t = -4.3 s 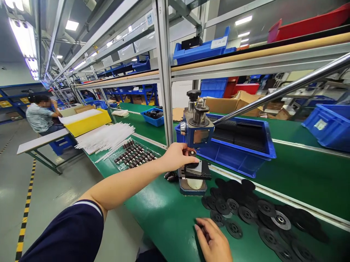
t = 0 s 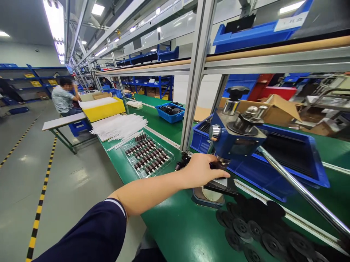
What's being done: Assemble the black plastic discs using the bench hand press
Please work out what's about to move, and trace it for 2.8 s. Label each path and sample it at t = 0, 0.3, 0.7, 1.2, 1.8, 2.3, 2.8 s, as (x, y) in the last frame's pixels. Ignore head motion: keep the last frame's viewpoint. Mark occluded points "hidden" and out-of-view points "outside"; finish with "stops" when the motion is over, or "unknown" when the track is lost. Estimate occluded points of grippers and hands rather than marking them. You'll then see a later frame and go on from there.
chrome hand press lever: hidden (319, 215) (316, 210) (306, 200) (295, 197) (294, 194) (287, 193)

